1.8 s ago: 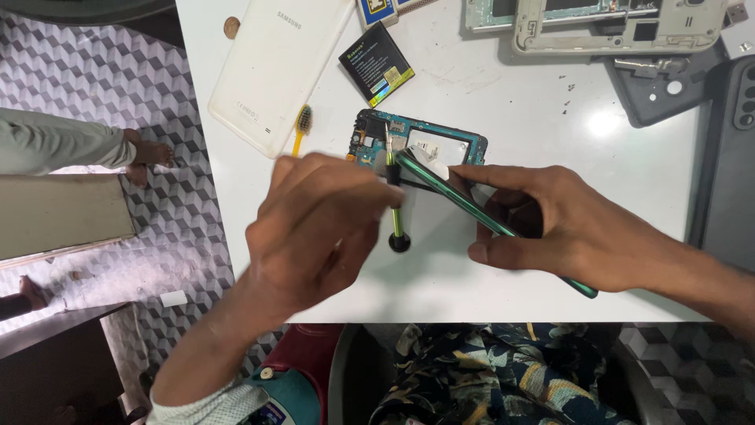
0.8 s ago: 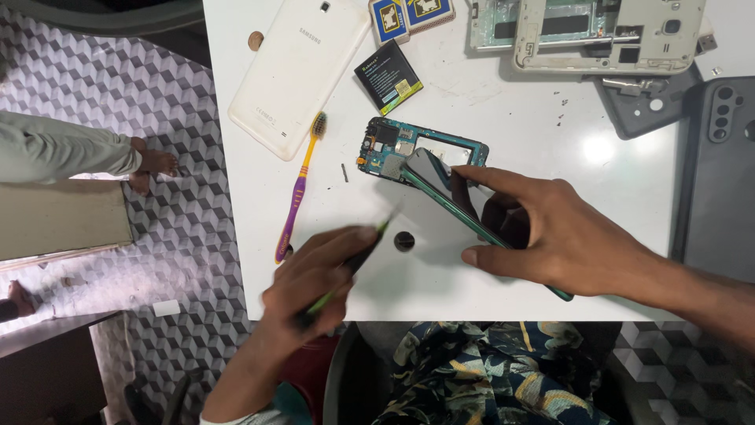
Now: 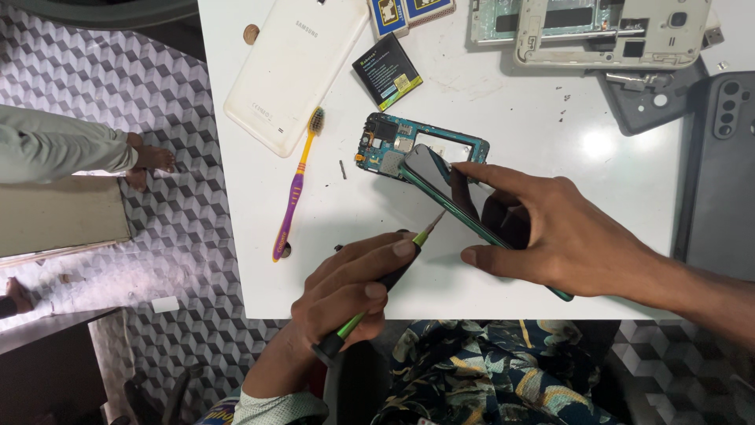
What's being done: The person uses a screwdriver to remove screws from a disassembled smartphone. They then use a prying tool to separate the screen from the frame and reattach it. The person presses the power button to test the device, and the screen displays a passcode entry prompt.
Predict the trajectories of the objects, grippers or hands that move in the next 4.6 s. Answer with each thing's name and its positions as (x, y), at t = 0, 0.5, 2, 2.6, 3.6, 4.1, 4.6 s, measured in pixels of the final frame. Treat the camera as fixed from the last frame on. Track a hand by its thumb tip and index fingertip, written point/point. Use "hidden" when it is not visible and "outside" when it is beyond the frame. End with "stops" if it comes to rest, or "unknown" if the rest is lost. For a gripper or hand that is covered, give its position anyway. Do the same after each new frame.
green smartphone: (484, 224) (483, 225) (560, 119) (547, 105) (546, 109) (516, 168) (512, 168)
green and black screwdriver: (382, 284) (377, 287) (376, 167) (413, 167) (398, 194) (390, 207) (390, 207)
left hand: (388, 308)/(376, 285) (382, 311)/(381, 279) (387, 184)/(376, 155) (449, 218)/(479, 199) (461, 215)/(463, 211) (409, 156)/(420, 140) (402, 161)/(410, 139)
right hand: (461, 264)/(464, 174) (463, 265)/(463, 175) (531, 169)/(532, 71) (517, 152)/(556, 51) (515, 160)/(557, 60) (493, 216)/(512, 111) (482, 214)/(505, 113)

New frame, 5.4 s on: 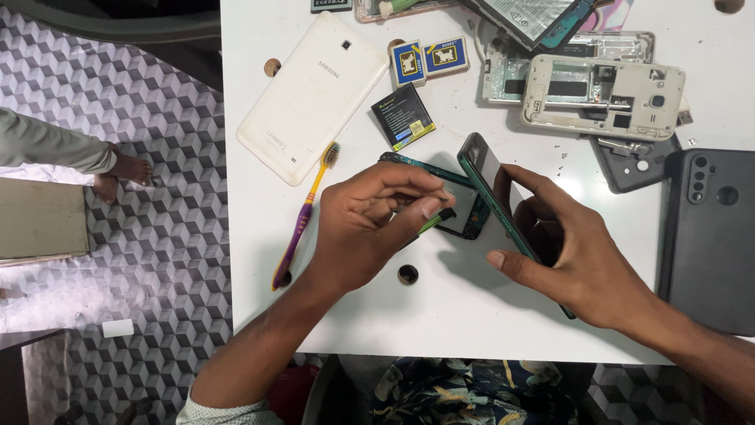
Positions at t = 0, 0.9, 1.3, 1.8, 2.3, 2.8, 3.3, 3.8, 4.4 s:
green smartphone: (513, 221) (514, 238) (510, 252) (507, 257) (505, 259) (505, 256) (503, 258) stops
small thin metal prying tool: (439, 198) hidden hidden hidden hidden (465, 229) (467, 227) (467, 227) hidden
left hand: (430, 207)/(436, 180) (448, 227)/(455, 212) (460, 250)/(476, 231) (458, 250)/(477, 228) (458, 252)/(475, 232) (453, 260)/(473, 236) (443, 259)/(475, 233) (453, 259)/(476, 230) (445, 256)/(476, 232)
right hand: (495, 262)/(506, 176) (492, 274)/(493, 188) (503, 294)/(476, 214) (502, 303)/(479, 221) (501, 303)/(478, 227) (494, 302)/(470, 218) (502, 303)/(478, 226) (495, 303)/(469, 223) (478, 302)/(467, 225)

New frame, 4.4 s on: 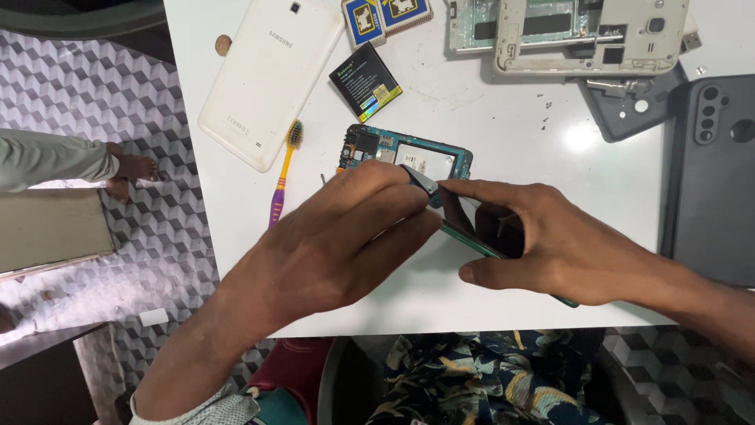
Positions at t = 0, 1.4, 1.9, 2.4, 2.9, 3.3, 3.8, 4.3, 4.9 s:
small thin metal prying tool: hidden (433, 208) hidden hidden hidden hidden hidden (429, 197) (424, 194)
left hand: (408, 240)/(434, 212) (433, 239)/(438, 217) (423, 237)/(436, 215) (429, 236)/(438, 219) (438, 231)/(428, 222) (409, 221)/(410, 214) (409, 230)/(421, 219) (409, 224)/(429, 207) (406, 218)/(424, 207)
right hand: (461, 282)/(452, 195) (469, 282)/(446, 193) (469, 283)/(455, 196) (474, 278)/(449, 196) (468, 279)/(446, 192) (468, 279)/(448, 193) (470, 283)/(455, 199) (481, 274)/(450, 193) (482, 274)/(447, 191)

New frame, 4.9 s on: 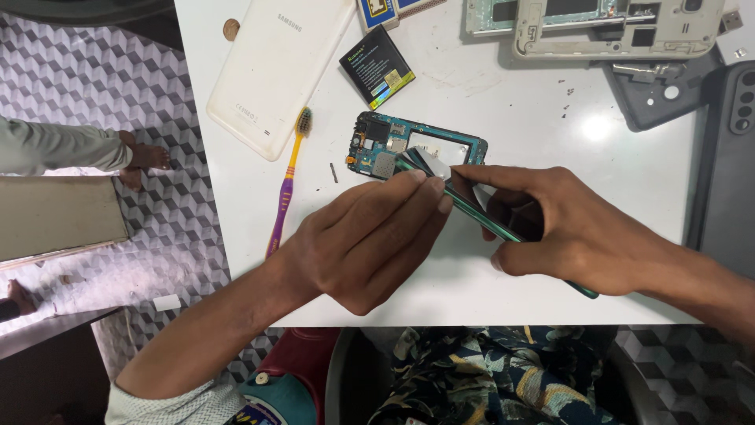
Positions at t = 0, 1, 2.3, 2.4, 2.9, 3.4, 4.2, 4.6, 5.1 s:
left hand: (418, 204)/(436, 192) (428, 207)/(442, 198) (410, 227)/(438, 181) (419, 215)/(447, 177) (431, 211)/(438, 190) (430, 209)/(424, 210) (415, 220)/(430, 197) (406, 219)/(424, 201) (393, 216)/(407, 207)
right hand: (496, 264)/(460, 179) (496, 267)/(458, 176) (480, 254)/(461, 168) (478, 256)/(460, 172) (482, 254)/(459, 169) (480, 260)/(455, 172) stops

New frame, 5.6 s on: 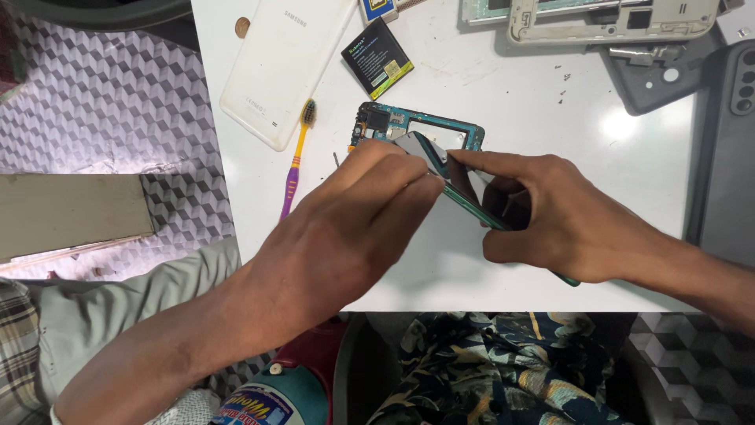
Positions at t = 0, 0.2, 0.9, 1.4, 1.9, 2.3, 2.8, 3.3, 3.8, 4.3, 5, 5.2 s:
green smartphone: (486, 204) (484, 203) (485, 203) (485, 204) (488, 204) (482, 189) (510, 104) (510, 104) (505, 103) stops
left hand: (411, 219)/(431, 183) (404, 217)/(438, 174) (400, 209)/(435, 171) (416, 217)/(436, 182) (417, 217)/(431, 180) (377, 159)/(389, 139) (448, 155)/(482, 135) (450, 150)/(469, 147) (452, 154)/(468, 145) (457, 158)/(470, 151) stops
right hand: (484, 247)/(455, 156) (485, 246)/(454, 157) (486, 246)/(457, 156) (484, 247)/(456, 158) (486, 250)/(460, 161) (481, 244)/(472, 139) (516, 161)/(549, 42) (525, 150)/(550, 48) (524, 148)/(549, 49) (510, 148)/(551, 48) (513, 147)/(552, 51) (519, 147)/(550, 47)

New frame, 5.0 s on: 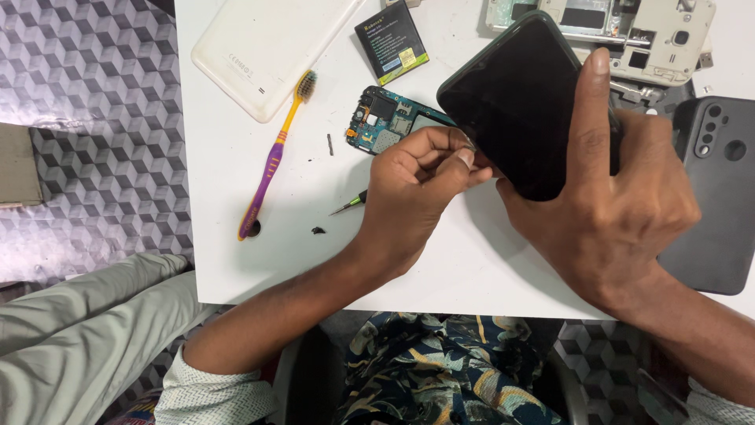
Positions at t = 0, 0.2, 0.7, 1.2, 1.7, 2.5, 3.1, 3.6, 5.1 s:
green smartphone: (528, 109) (529, 106) (543, 94) (552, 113) (555, 145) (533, 141) (527, 143) (515, 149) (537, 125)
left hand: (469, 158)/(475, 158) (465, 155)/(476, 154) (444, 154)/(481, 129) (433, 126)/(439, 96) (408, 93)/(416, 73) (416, 101)/(432, 92) (412, 103)/(425, 119) (415, 111)/(435, 107) (414, 108)/(431, 113)
right hand: (515, 154)/(600, 68) (519, 155)/(599, 65) (538, 155)/(626, 55) (526, 188)/(581, 54) (560, 216)/(527, 83) (545, 223)/(522, 81) (535, 226)/(518, 79) (524, 228)/(515, 83) (526, 203)/(544, 68)

